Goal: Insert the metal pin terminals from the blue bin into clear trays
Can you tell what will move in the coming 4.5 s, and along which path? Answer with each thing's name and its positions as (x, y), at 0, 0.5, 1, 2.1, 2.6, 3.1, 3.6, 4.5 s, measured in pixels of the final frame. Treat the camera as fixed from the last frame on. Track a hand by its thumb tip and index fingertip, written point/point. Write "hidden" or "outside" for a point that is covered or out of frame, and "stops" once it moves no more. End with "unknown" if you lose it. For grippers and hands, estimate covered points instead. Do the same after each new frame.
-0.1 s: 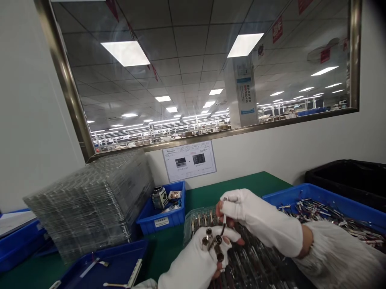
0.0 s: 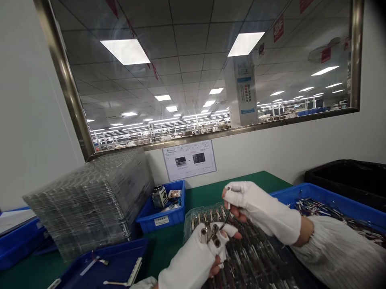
small bunch of wired metal pin terminals: (212, 236) (210, 230) (227, 271) (208, 240) (171, 198) (176, 195) hidden hidden
wired metal pin terminal: hidden hidden hidden (220, 227) (208, 194) hidden hidden hidden
left hand: (223, 230)/(232, 238) (224, 225)/(235, 240) (224, 233)/(228, 234) (215, 241)/(217, 227) (185, 200)/(183, 202) (181, 196)/(185, 207) (206, 242)/(208, 243) (193, 208)/(200, 209)
right hand: (226, 194)/(224, 200) (240, 196)/(241, 194) (224, 288)/(191, 268) (223, 220)/(215, 226) (215, 191)/(211, 192) (208, 250)/(197, 255) (206, 227)/(199, 242) (209, 231)/(205, 244)

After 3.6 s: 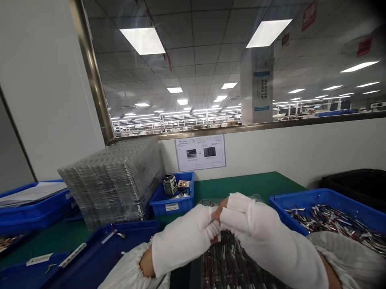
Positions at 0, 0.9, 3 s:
left hand: (222, 230)/(222, 231) (208, 197)/(214, 198) (243, 232)/(246, 205)
right hand: (224, 215)/(216, 229) (221, 220)/(217, 232) outside

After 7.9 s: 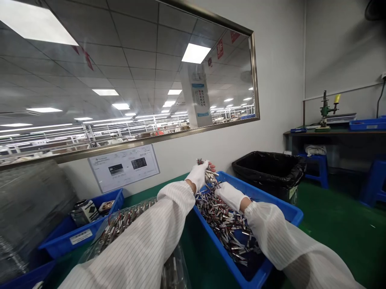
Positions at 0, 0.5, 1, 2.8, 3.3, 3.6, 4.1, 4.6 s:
large bunch of wired metal pin terminals: (209, 174) (213, 173) (217, 171) (218, 183) (216, 187) (218, 188) (217, 179) (219, 179)

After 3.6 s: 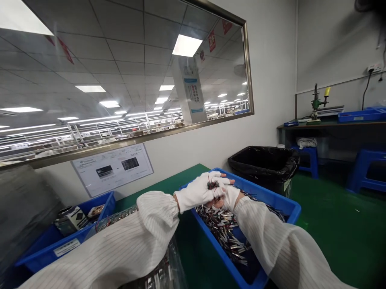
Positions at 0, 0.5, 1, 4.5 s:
large bunch of wired metal pin terminals: (215, 189) (213, 178) (216, 178) (213, 176)
left hand: (226, 191)/(232, 191) (214, 163)/(213, 163) (216, 162)/(215, 160) (215, 167)/(216, 168)

